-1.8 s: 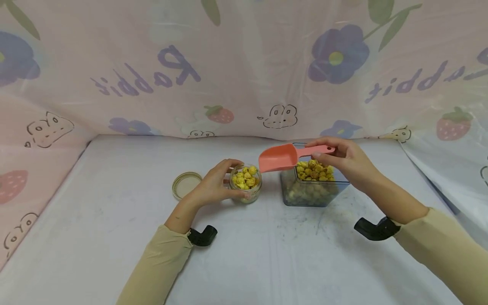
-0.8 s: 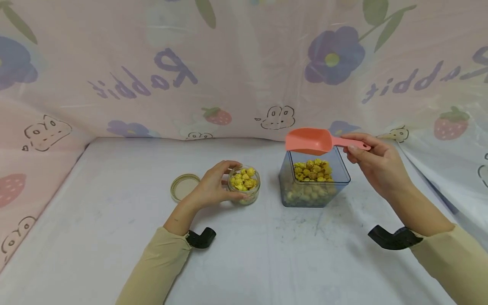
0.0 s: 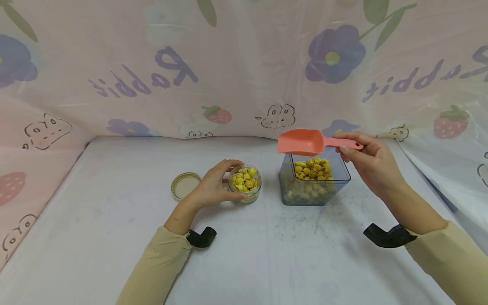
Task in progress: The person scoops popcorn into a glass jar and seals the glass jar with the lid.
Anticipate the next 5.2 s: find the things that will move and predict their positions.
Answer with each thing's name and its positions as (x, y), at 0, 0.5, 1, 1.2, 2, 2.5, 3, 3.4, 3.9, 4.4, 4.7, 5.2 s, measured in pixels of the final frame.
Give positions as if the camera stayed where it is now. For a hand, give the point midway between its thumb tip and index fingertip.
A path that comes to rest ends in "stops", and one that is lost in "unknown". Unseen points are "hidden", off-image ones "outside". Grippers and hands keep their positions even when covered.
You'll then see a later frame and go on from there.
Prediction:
pink plastic scoop: (311, 142) (328, 148) (320, 160) (319, 160) (317, 165) stops
right hand: (342, 144) (356, 149) (346, 156) (344, 157) (341, 160) (348, 160) (363, 152) (355, 152) (335, 156) (315, 163) (303, 170) (283, 178)

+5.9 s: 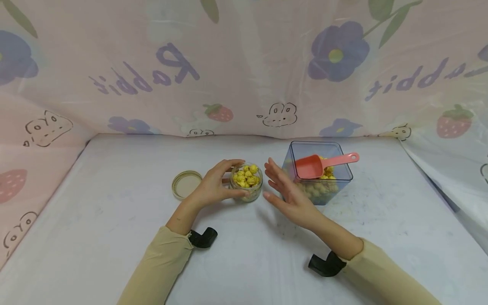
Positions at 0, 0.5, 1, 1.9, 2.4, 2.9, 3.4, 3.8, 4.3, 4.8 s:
beige round jar lid: (187, 185) (187, 185) (187, 185) (187, 185) (187, 185) (187, 185) (187, 185) (191, 183) (197, 181) (209, 179)
left hand: (248, 178) (248, 179) (247, 178) (247, 178) (230, 178) (205, 180) (194, 183) (188, 185) (195, 183) (206, 181)
right hand: (269, 177) (262, 175) (259, 176) stops

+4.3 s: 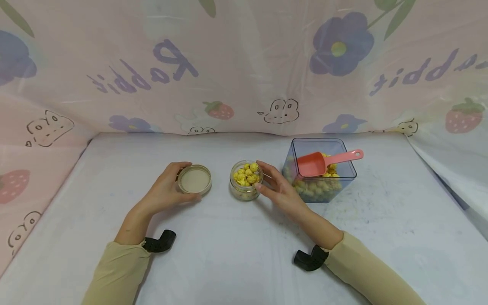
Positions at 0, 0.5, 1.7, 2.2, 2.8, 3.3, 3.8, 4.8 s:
beige round jar lid: (194, 180) (206, 179) (213, 172) (214, 170) (218, 167) (222, 166) (228, 165) (242, 168)
left hand: (196, 182) (207, 180) (211, 174) (213, 172) (215, 169) (221, 168) (226, 165) (238, 167)

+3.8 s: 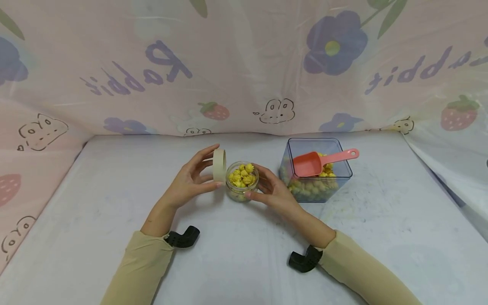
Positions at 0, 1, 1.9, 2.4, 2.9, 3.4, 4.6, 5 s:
beige round jar lid: (220, 167) (232, 168) (239, 171) (242, 172) stops
left hand: (222, 166) (234, 168) (241, 171) (242, 172) (243, 173) (244, 173) (243, 174) (237, 178)

